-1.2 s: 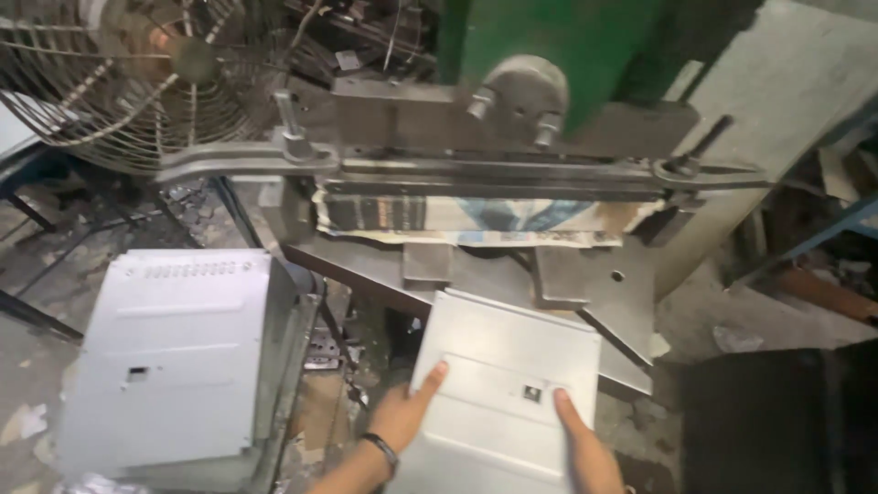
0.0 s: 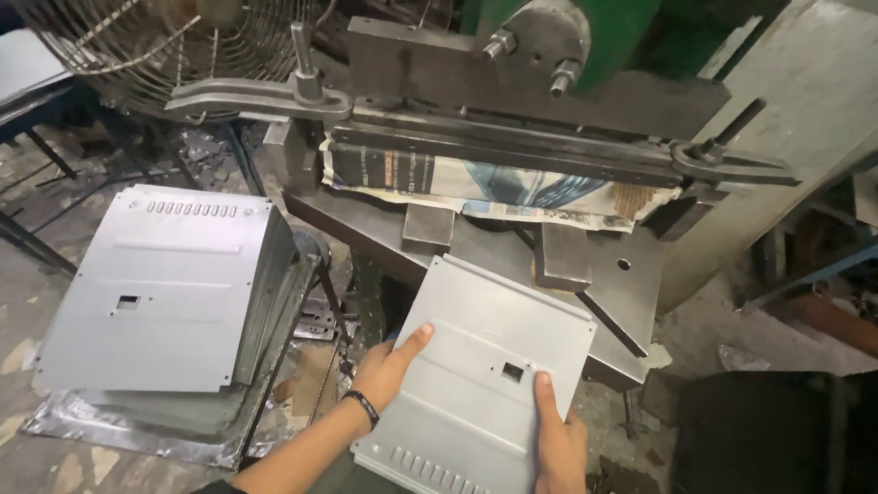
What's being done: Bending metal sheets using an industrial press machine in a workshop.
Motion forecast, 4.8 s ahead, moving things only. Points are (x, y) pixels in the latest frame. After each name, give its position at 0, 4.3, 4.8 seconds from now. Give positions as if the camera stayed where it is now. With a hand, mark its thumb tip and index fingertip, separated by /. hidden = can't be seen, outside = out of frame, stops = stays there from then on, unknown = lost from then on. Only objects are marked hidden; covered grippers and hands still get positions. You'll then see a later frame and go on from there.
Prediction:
grey vented metal sheet: (480, 384) (461, 412) (465, 386)
left hand: (425, 330)/(414, 352) outside (103, 270)/(36, 274)

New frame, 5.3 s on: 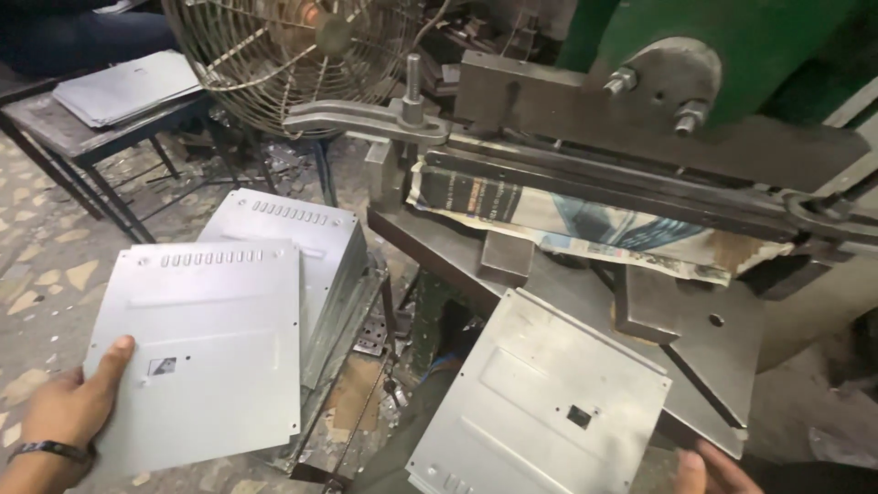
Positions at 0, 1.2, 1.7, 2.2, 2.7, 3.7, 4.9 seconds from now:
grey vented metal sheet: (199, 354) (358, 304) (645, 267) (644, 266) (641, 271) (477, 371) (641, 259)
left hand: (126, 342)/(117, 379) (250, 420)/(244, 341) (559, 264)/(565, 263) (557, 263)/(565, 268) (553, 269)/(559, 268) (586, 309)/(555, 280) (556, 227)/(560, 230)
right hand: (701, 479)/(701, 466) (547, 366)/(514, 358) (705, 279)/(690, 287) (706, 275)/(690, 283) (698, 281)/(688, 284) (535, 415)/(539, 365) (707, 256)/(681, 260)

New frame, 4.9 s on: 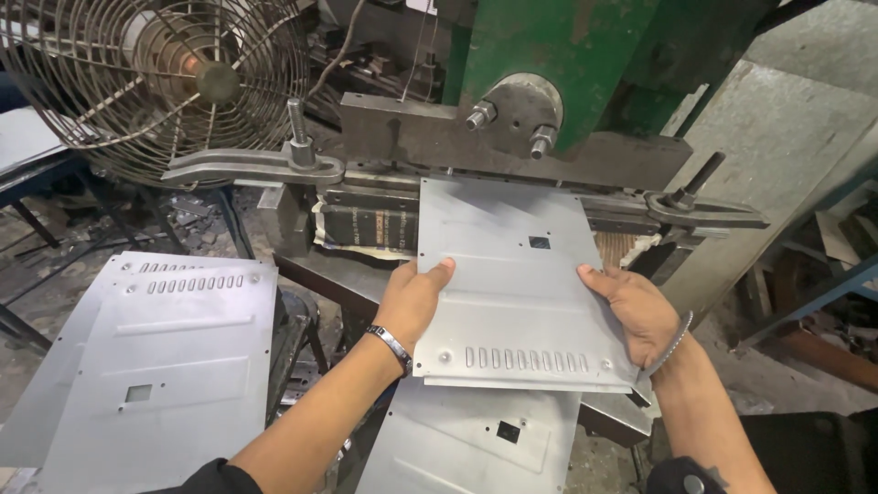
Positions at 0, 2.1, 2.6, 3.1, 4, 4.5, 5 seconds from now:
grey vented metal sheet: (514, 281) (486, 477) stops
grey vented metal sheet: (167, 377) (113, 422) (255, 409) (525, 303) (529, 303) (483, 349) (515, 330)
left hand: (448, 260)/(456, 261) (54, 435)/(38, 410) (140, 468)/(160, 430) (455, 276)/(459, 276) (458, 278)/(462, 275) (408, 415)/(408, 373) (432, 290)/(412, 277)

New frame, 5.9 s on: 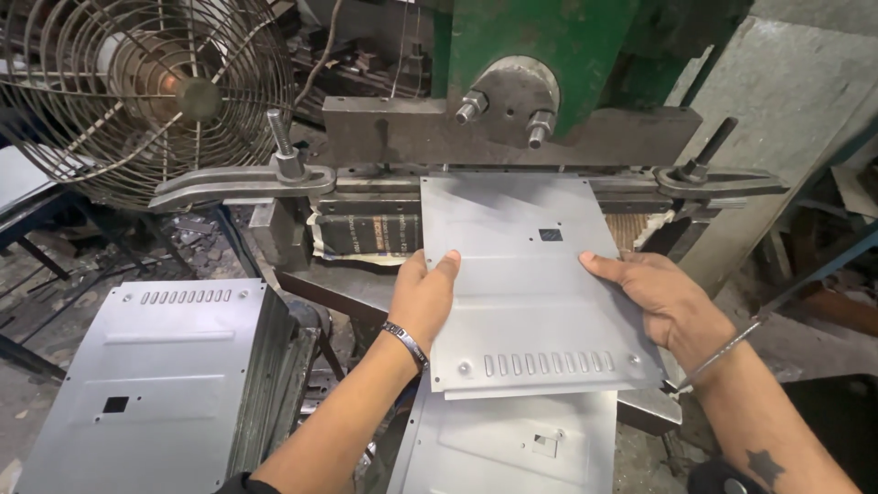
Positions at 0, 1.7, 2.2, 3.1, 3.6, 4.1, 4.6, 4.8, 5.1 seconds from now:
grey vented metal sheet: (532, 281) (469, 429) (475, 449) stops
grey vented metal sheet: (148, 388) (148, 388) (167, 382) (392, 328) (485, 302) (499, 296) (507, 300) (498, 331) (434, 406)
left hand: (453, 252)/(459, 256) (434, 366)/(422, 380) (58, 381)/(12, 403) (399, 317)/(425, 310) (440, 289)/(455, 303) (440, 289)/(456, 294) (446, 301)/(459, 298) (461, 412)/(463, 376) (372, 353)/(381, 326)

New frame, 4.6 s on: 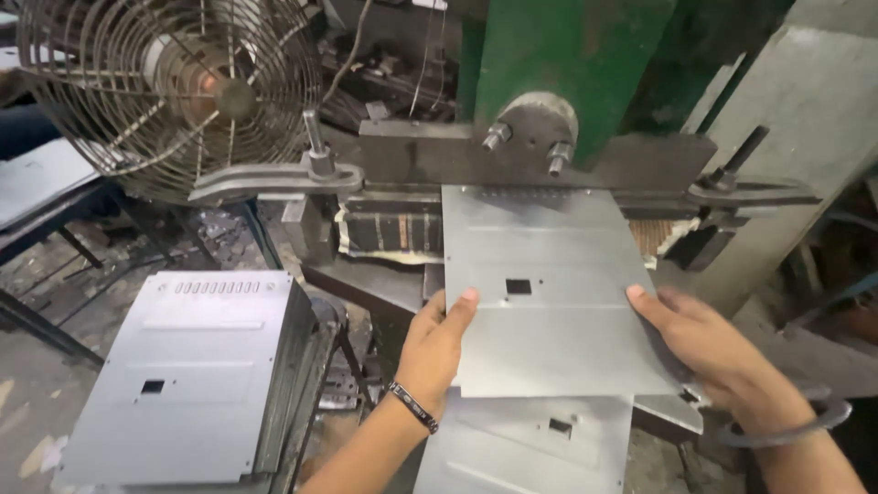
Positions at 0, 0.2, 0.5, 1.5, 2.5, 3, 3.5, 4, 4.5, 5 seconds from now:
grey vented metal sheet: (551, 288) (540, 317) (493, 368) (552, 275) (521, 429) stops
grey vented metal sheet: (188, 375) (188, 375) (188, 375) (188, 375) (188, 375) (193, 407) (128, 402) (95, 472) (458, 332) (551, 287)
left hand: (474, 293)/(485, 290) (486, 402)/(487, 367) (403, 339)/(411, 315) (467, 245)/(465, 279) (367, 321)/(374, 329) (114, 418)/(31, 449) (47, 396)/outside (154, 442)/(102, 417) (357, 337)/(383, 313) (469, 261)/(483, 264)
right hand: (628, 289)/(635, 297) (618, 298)/(659, 251) (572, 384)/(586, 324) (626, 273)/(612, 282) (651, 389)/(649, 389) (621, 462)/(611, 466) (548, 434)/(544, 443) (530, 445)/(525, 447) (559, 333)/(538, 347) (620, 278)/(610, 292)

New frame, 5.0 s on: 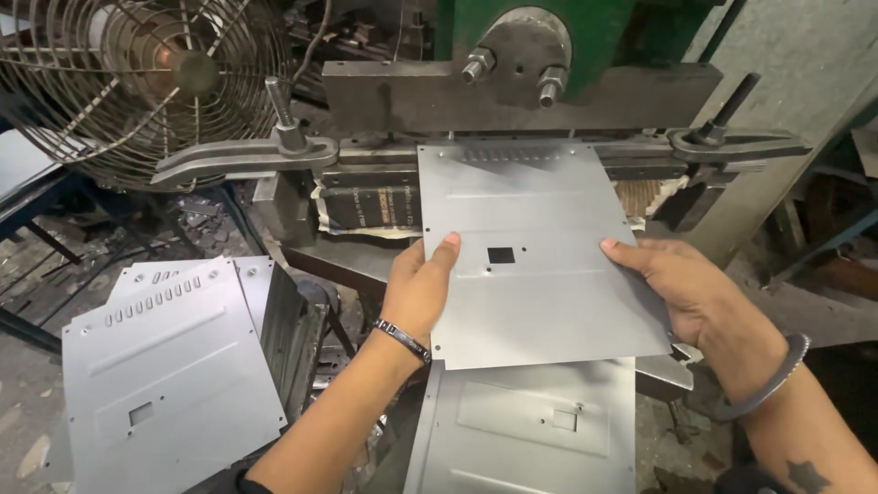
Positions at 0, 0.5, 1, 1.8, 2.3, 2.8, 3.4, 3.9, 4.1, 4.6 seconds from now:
grey vented metal sheet: (535, 254) (535, 254) (520, 292) (525, 289) (535, 248) (534, 252) (502, 410) stops
grey vented metal sheet: (171, 384) (171, 384) (171, 384) (171, 384) (171, 384) (171, 384) (171, 383) (151, 396) (408, 342) (528, 249)
left hand: (452, 235)/(468, 239) (452, 237)/(466, 240) (460, 386)/(462, 347) (429, 221)/(440, 218) (446, 186)/(452, 200) (447, 185)/(453, 197) (222, 335)/(177, 318) (7, 425)/(24, 390) (294, 327)/(305, 305) (438, 212)/(447, 243)
right hand: (607, 245)/(598, 259) (606, 245)/(597, 260) (566, 260)/(602, 182) (594, 253)/(584, 266) (596, 224)/(587, 240) (600, 227)/(594, 238) (696, 331)/(690, 331) (590, 351)/(573, 349) (541, 322)/(511, 335) (600, 231)/(600, 246)

